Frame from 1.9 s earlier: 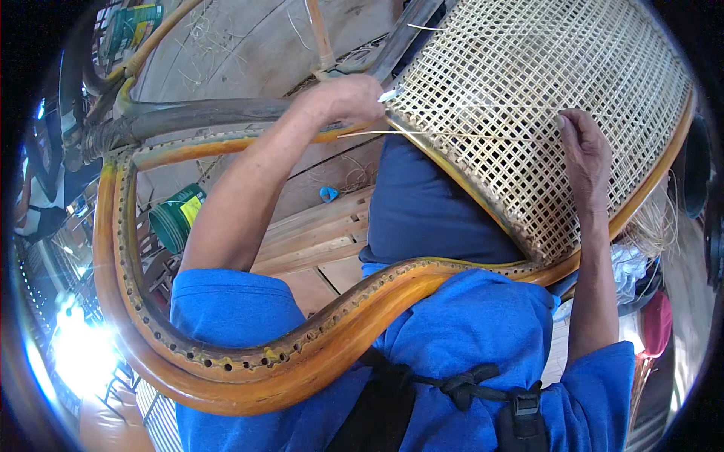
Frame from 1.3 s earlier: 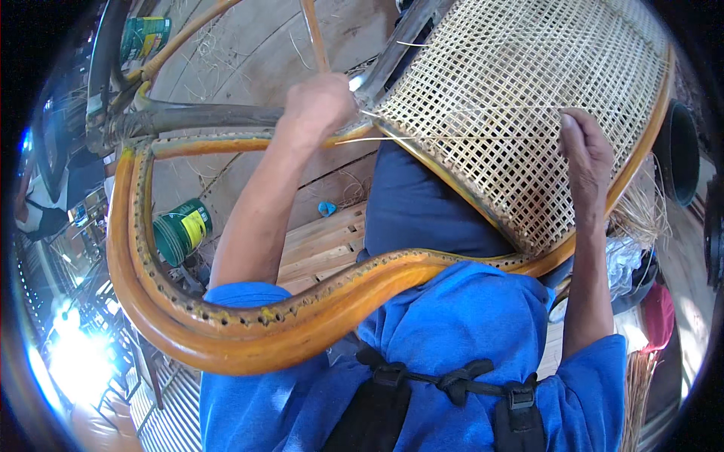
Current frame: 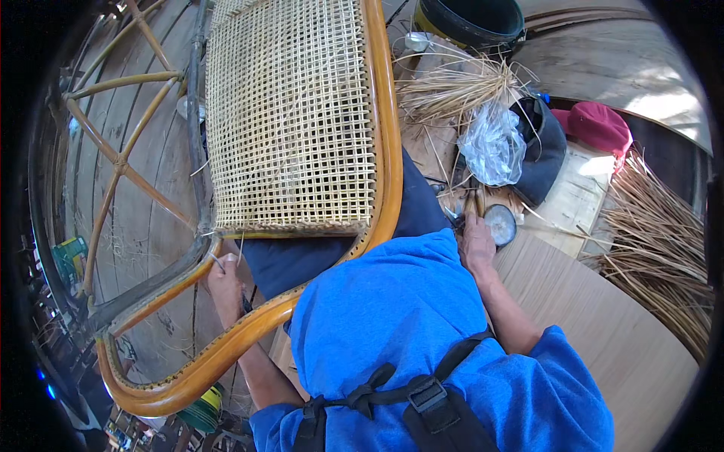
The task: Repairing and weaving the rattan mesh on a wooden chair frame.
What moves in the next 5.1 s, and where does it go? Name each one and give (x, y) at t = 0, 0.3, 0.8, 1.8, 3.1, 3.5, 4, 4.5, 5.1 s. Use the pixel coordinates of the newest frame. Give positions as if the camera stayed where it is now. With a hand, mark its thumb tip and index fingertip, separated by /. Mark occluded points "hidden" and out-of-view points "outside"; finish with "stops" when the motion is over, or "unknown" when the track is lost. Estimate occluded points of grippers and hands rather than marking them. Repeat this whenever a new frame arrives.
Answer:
small knife with dark wrapped handle: (230, 279) (226, 265) (222, 242) (228, 234) (223, 254) (224, 267) (215, 247) (218, 231) (216, 229)
black-handled scissors: hidden (492, 226) (471, 253) (250, 179) (198, 179) (185, 200) (234, 177) (244, 179) (211, 213)
left hand: (228, 253)/(235, 258) (235, 257)/(237, 257) (225, 236)/(229, 236) (230, 236)/(223, 225) (220, 245)/(219, 238) (202, 247)/(211, 232) (211, 238)/(219, 237) (219, 227)/(220, 227) (218, 225)/(220, 229)
right hand: (463, 231)/(467, 221) (488, 235)/(488, 234) (462, 235)/(445, 218) (249, 180)/(237, 179) (203, 199)/(198, 199) (187, 199)/(173, 201) (234, 174)/(223, 174) (243, 179)/(230, 179) (207, 194)/(206, 188)

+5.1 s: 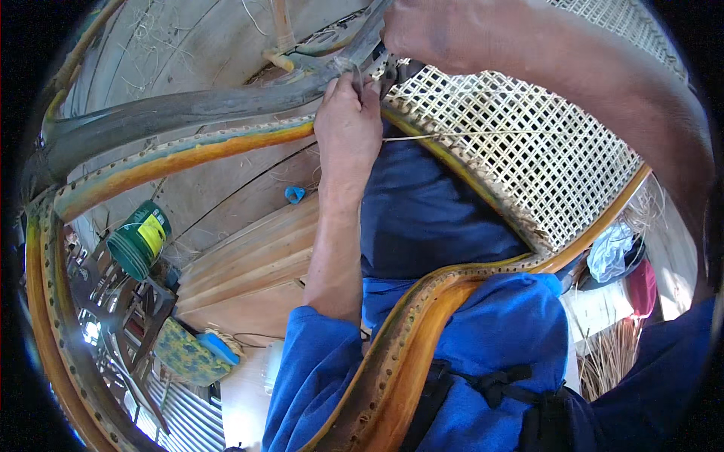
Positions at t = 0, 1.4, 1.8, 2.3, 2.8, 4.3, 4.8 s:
small knife with dark wrapped handle: (359, 86) (366, 92) (347, 103) (323, 119) (351, 89) (330, 204) (346, 211)
black-handled scissors: (398, 70) (433, 190) (409, 151) (452, 191) (451, 187) (428, 186) (431, 186)
thin rattan strand: hidden (488, 90) (456, 94) (456, 94) (456, 93) (490, 100) (490, 100)
left hand: (372, 85)/(363, 89) (372, 96)/(366, 90) (358, 97)/(354, 96) (341, 109)/(341, 107) (362, 95)/(350, 101) (338, 164)/(343, 159) (350, 170)/(356, 172)
right hand: (422, 46)/(423, 35) (389, 153)/(415, 182) (395, 171)/(422, 172) (418, 171)/(453, 207) (409, 161)/(441, 200) (385, 145)/(407, 184) (381, 142)/(405, 183)

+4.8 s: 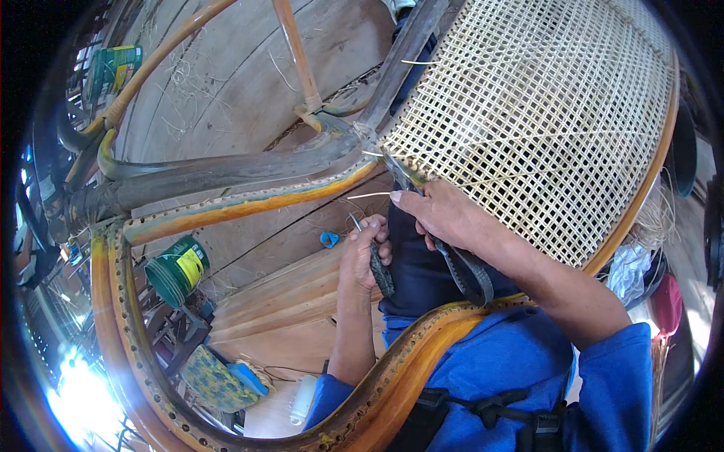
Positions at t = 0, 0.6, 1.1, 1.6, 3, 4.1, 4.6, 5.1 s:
small knife with dark wrapped handle: (372, 255) (195, 415) (598, 315) (598, 294) (583, 169) (450, 158) (490, 161) (445, 141)
black-handled scissors: (443, 232) (649, 278) (567, 328) hidden hidden hidden hidden hidden
thin rattan strand: (466, 184) (466, 184) (466, 184) (466, 184) (652, 219) (541, 170) (509, 155) (540, 180)
left hand: (376, 219)/(381, 221) (175, 368)/(186, 366) (589, 322)/(591, 310) (591, 309)/(575, 296) (579, 174)/(556, 178) (522, 169)/(515, 164) (492, 161)/(460, 151) (502, 166)/(498, 168)
right hand: (398, 196)/(421, 230) (657, 269)/(640, 254) (567, 309)/(569, 301) (630, 266)/(629, 257) (707, 209)/(698, 200) (549, 178)/(554, 185) (526, 167)/(530, 162) (553, 189)/(551, 193)

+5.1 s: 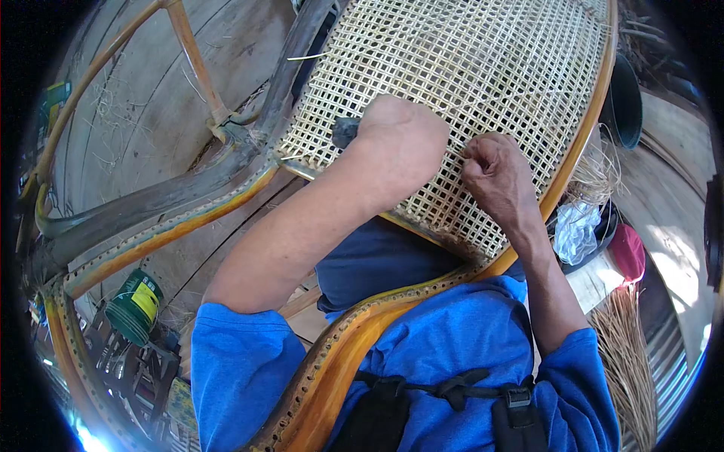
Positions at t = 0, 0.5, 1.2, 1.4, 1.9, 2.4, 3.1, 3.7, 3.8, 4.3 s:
small knife with dark wrapped handle: (348, 132) (325, 140) (387, 128) (416, 129) (392, 145) (281, 203) (263, 245) (310, 139) (322, 132) (317, 144)
thin rattan strand: (455, 156) (443, 157) (424, 150) (430, 150) (431, 150) (372, 165) (336, 224) (438, 158) (443, 166) (432, 152)
left hand: (413, 148)/(410, 150) (421, 149)/(397, 148) (398, 140)/(368, 137) (411, 144)/(395, 141) (388, 155)/(372, 153) (281, 205)/(272, 210) (305, 230)/(293, 237) (394, 140)/(383, 144) (393, 144)/(389, 147) (410, 152)/(390, 148)
right hand: (474, 162)/(473, 167) (458, 154)/(459, 153) (445, 148)/(442, 126) (456, 151)/(455, 142) (497, 180)/(503, 174) (465, 145)/(468, 134) (382, 220)/(384, 207) (465, 171)/(470, 178) (471, 175)/(474, 182) (450, 159)/(463, 170)

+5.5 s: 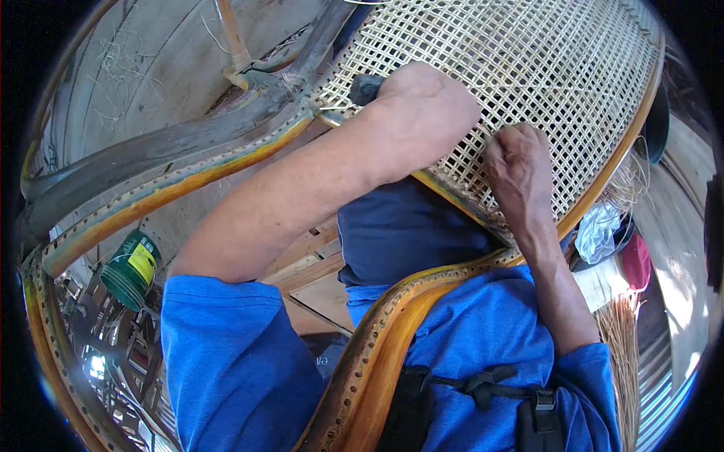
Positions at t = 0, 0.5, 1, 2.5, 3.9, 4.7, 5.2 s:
small knife with dark wrapped handle: (368, 89) (405, 89) (375, 72) (328, 88) (349, 77) (260, 88) (418, 108)
thin rattan strand: (484, 133) (484, 131) (484, 128) (459, 129) hidden (439, 122) (465, 130)
left hand: (448, 121)/(437, 119) (456, 130)/(449, 129) (453, 112)/(440, 109) (426, 116)/(413, 119) (419, 116)/(411, 117) (392, 101)/(362, 91) (425, 128)/(393, 116)
right hand: (493, 139)/(497, 149) (486, 143)/(494, 157) (488, 131)/(488, 133) (476, 133)/(475, 129) (469, 138)/(470, 133) (464, 120)/(477, 108) (501, 155)/(506, 154)

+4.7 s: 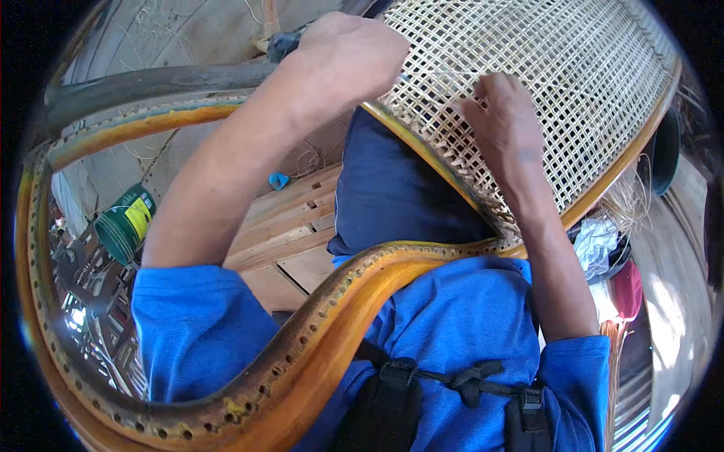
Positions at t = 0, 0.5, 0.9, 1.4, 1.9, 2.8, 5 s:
small knife with dark wrapped handle: (287, 46) (429, 89) (436, 95) (371, 107) (319, 123) (321, 50) (398, 80)
thin rattan strand: (447, 104) (472, 117) (481, 108) (436, 107) (410, 108) (440, 104) (435, 114)
left hand: (406, 76)/(379, 65) (433, 108)/(405, 95) (421, 106)/(408, 101) (362, 114)/(356, 110) (316, 129)/(306, 129) (395, 82)/(387, 85) (380, 94)/(386, 78)
right hand: (471, 106)/(485, 96) (503, 144)/(509, 145) (514, 129)/(522, 134) (504, 120)/(508, 115) (525, 114)/(521, 106) (459, 113)/(468, 121) (447, 99)/(449, 92)

